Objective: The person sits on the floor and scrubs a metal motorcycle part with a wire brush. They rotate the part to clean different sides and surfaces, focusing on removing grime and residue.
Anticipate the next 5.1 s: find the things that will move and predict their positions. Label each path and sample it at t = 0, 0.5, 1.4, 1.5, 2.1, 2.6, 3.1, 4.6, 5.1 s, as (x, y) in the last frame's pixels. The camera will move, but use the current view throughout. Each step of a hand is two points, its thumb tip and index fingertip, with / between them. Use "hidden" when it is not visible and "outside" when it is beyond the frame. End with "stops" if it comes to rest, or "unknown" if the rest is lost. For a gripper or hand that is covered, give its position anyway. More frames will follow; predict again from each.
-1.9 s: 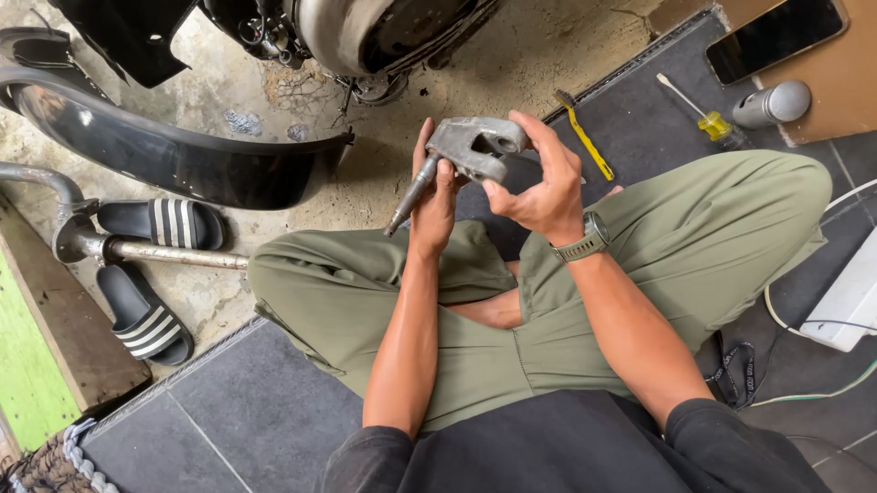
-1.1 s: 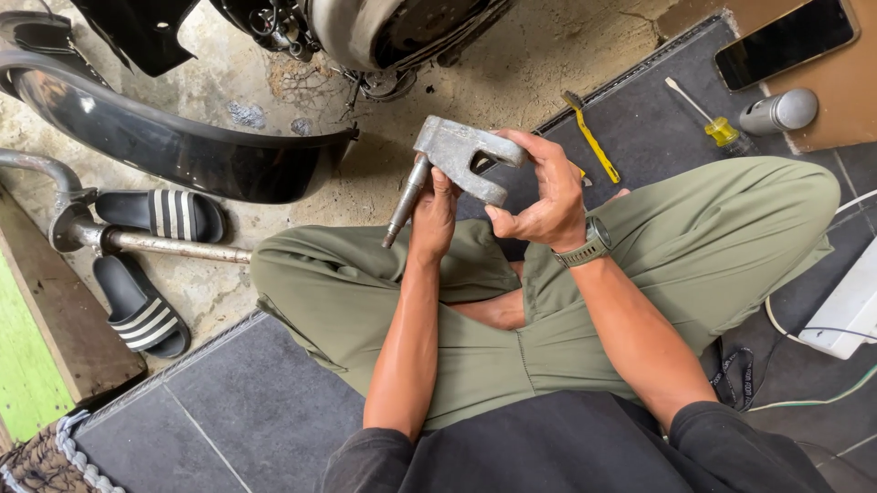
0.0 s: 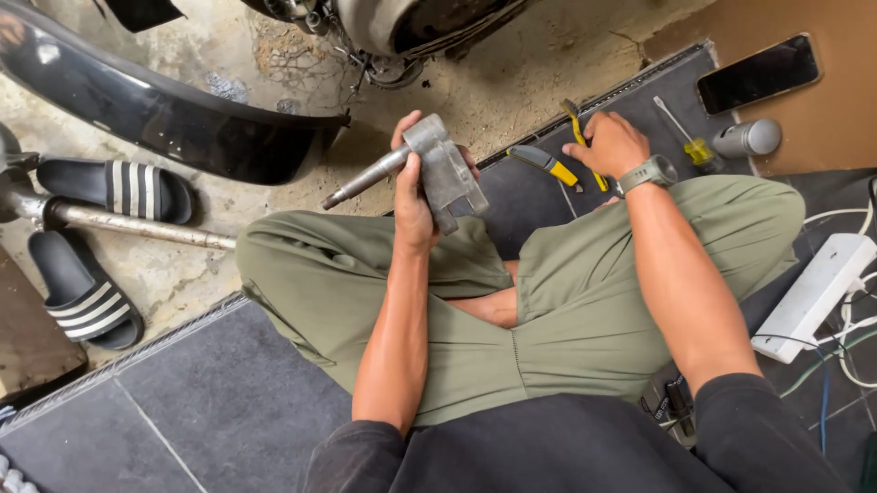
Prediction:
forked metal motorcycle part with spindle: (432, 159) (449, 159) (462, 153) (461, 156) (466, 155) (467, 153) (468, 149) (474, 153) (465, 153)
yellow-handled wire brush: (584, 145) (532, 133) (531, 139) (529, 137) (529, 146) (542, 132) (534, 139) (547, 136) (544, 134)
left hand: (415, 155)/(422, 118) (426, 151)/(441, 122) (442, 150)/(456, 119) (442, 152)/(458, 120) (434, 156)/(460, 118) (437, 156)/(458, 119) (440, 156)/(459, 117) (478, 177)/(462, 122) (505, 170)/(458, 119)
right hand: (565, 147)/(587, 136) (523, 134)/(517, 132) (503, 147)/(519, 149) (496, 143)/(515, 144) (490, 154)/(509, 159) (506, 137)/(524, 142) (500, 144)/(518, 151) (512, 135)/(526, 142) (512, 137)/(529, 143)

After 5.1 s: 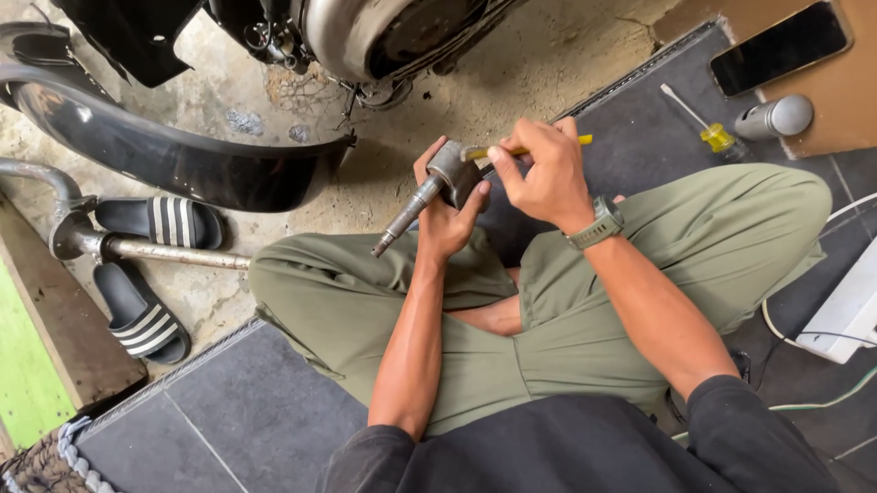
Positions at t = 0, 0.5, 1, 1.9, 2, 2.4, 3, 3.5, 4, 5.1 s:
forked metal motorcycle part with spindle: (447, 171) (441, 171) (436, 170) (433, 173) (437, 170) (437, 173) (445, 173) (443, 170) (440, 160) (437, 155)
yellow-handled wire brush: (523, 147) (520, 155) (510, 160) (510, 157) (487, 183) (508, 163) (518, 159) (510, 174) (498, 167) (508, 134)
left hand: (488, 185)/(438, 138) (483, 180)/(436, 136) (480, 179)/(429, 139) (480, 181)/(430, 142) (471, 173)/(439, 136) (477, 179)/(429, 137) (485, 182)/(438, 137) (483, 181)/(440, 140) (477, 169)/(439, 129) (470, 155)/(439, 125)
right hand: (492, 152)/(510, 156) (491, 158)/(508, 164) (478, 163)/(494, 167) (482, 156)/(496, 165) (460, 187)/(478, 191) (472, 166)/(490, 176) (483, 157)/(501, 166) (478, 169)/(490, 183) (466, 166)/(486, 180) (493, 132)/(496, 120)

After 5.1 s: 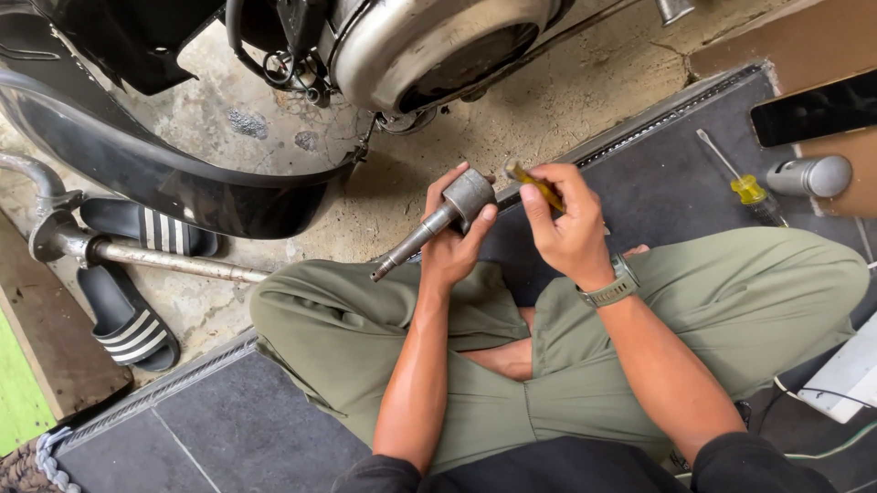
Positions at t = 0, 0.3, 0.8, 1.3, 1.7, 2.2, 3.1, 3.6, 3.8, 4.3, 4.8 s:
forked metal motorcycle part with spindle: (462, 201) (461, 199) (468, 200) (469, 203) (479, 207) (476, 204) (479, 212) (475, 209) (475, 205) (480, 217) (472, 225)
yellow-handled wire brush: (541, 189) (527, 216) (521, 227) (523, 232) (535, 234) (525, 237) (516, 226) (524, 229) (533, 230) (568, 195) (569, 181)
left hand: (498, 207)/(466, 168) (495, 207)/(462, 165) (495, 213)/(473, 168) (490, 214)/(472, 171) (497, 219)/(485, 176) (494, 217)/(481, 174) (498, 214)/(492, 180) (492, 217)/(483, 175) (498, 218)/(477, 172) (513, 230)/(487, 184) (515, 241)/(486, 191)
right hand: (526, 185)/(530, 172) (507, 206)/(515, 212) (504, 220)/(509, 232) (507, 224)/(513, 233) (517, 224)/(523, 236) (512, 233)/(517, 242) (502, 217)/(511, 229) (506, 219)/(514, 230) (518, 222)/(523, 236) (558, 182)/(558, 185) (569, 174)/(570, 168)

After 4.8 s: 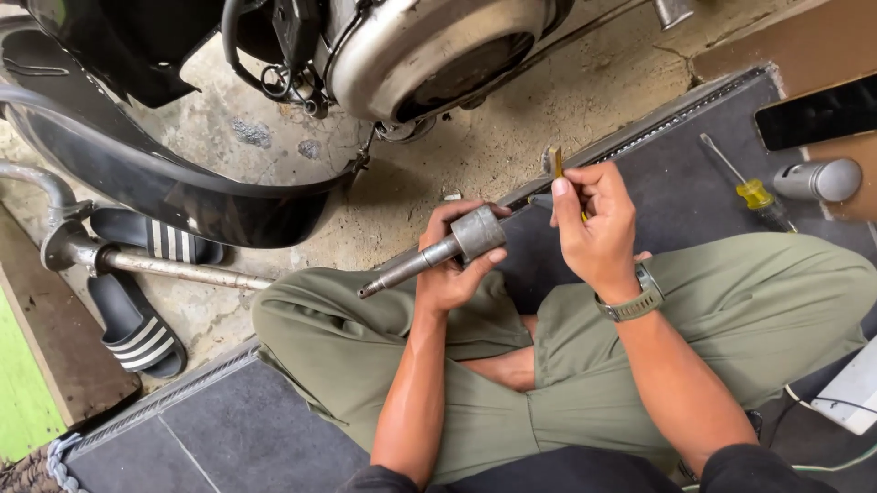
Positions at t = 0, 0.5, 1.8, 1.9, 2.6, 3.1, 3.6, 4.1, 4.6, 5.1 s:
forked metal motorcycle part with spindle: (469, 237) (480, 219) (499, 419) (500, 448) outside (508, 445) (488, 274) (473, 263) (469, 256) (463, 259)
yellow-handled wire brush: (567, 190) (531, 225) outside outside outside outside (608, 247) (587, 237) (552, 246) (583, 220)
left hand: (512, 252)/(482, 202) (500, 240)/(479, 202) (459, 434)/(516, 389) (446, 463)/(519, 418) outside (454, 440)/(518, 411) (451, 236)/(498, 253) (426, 225)/(480, 243) (427, 219)/(476, 237) (410, 223)/(467, 237)
right hand: (566, 183)/(568, 177) (540, 207)/(530, 204) outside outside outside outside (580, 241)/(576, 235) (555, 227)/(558, 235) (493, 278)/(523, 265) (511, 249)/(548, 246)

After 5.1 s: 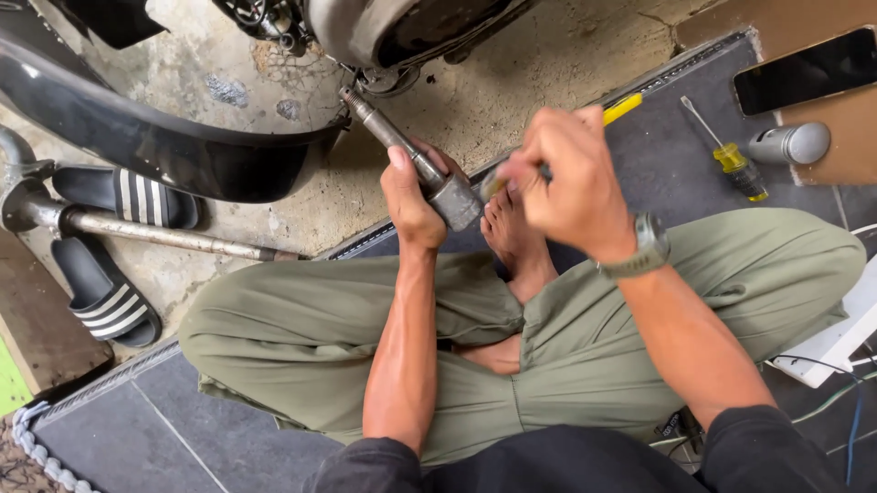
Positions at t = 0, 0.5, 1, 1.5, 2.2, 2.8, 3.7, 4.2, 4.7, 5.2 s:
forked metal motorcycle part with spindle: (444, 192) (451, 195) (446, 198) (444, 197) (437, 201) (435, 200) (448, 198) (448, 176) (464, 173) (464, 173)
yellow-handled wire brush: (562, 142) (565, 128) (539, 160) (536, 180) (554, 151) (552, 148) (539, 163) (550, 153) (564, 143) (562, 143)
left hand: (391, 151)/(448, 171) (405, 159)/(451, 173) (394, 153)/(447, 176) (385, 151)/(441, 171) (379, 159)/(438, 180) (377, 159)/(435, 179) (397, 153)/(448, 176) (403, 145)/(442, 160) (439, 145)/(447, 167) (437, 142)/(444, 162)
right hand: (490, 172)/(527, 173) (520, 134)/(535, 160) (478, 189)/(511, 194) (473, 227)/(507, 214) (490, 177)/(525, 173) (493, 173)/(525, 171) (481, 184)/(512, 191) (505, 160)/(529, 166) (507, 152)/(536, 165) (501, 154)/(533, 170)

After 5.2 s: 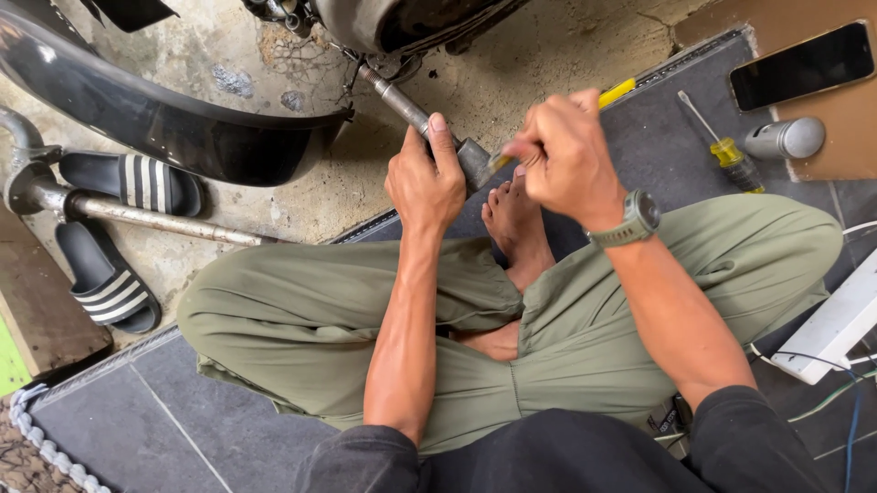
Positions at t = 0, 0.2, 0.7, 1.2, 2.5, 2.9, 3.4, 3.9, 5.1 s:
yellow-handled wire brush: (560, 125) (548, 133) (569, 119) (585, 105) (587, 101) (569, 115) (577, 121) (545, 147) (551, 144)
left hand: (438, 122)/(445, 146) (436, 120)/(444, 145) (444, 116)/(439, 155) (441, 115)/(437, 159) (430, 110)/(435, 158) (430, 109)/(436, 157) (432, 113)/(433, 160) (427, 110)/(429, 156) (418, 104)/(429, 152)
right hand: (501, 135)/(532, 152) (493, 150)/(523, 162) (518, 126)/(539, 151) (513, 122)/(548, 136) (502, 123)/(542, 125) (499, 132)/(530, 149) (496, 134)/(530, 143) (468, 182)/(504, 187) (469, 171)/(505, 182)

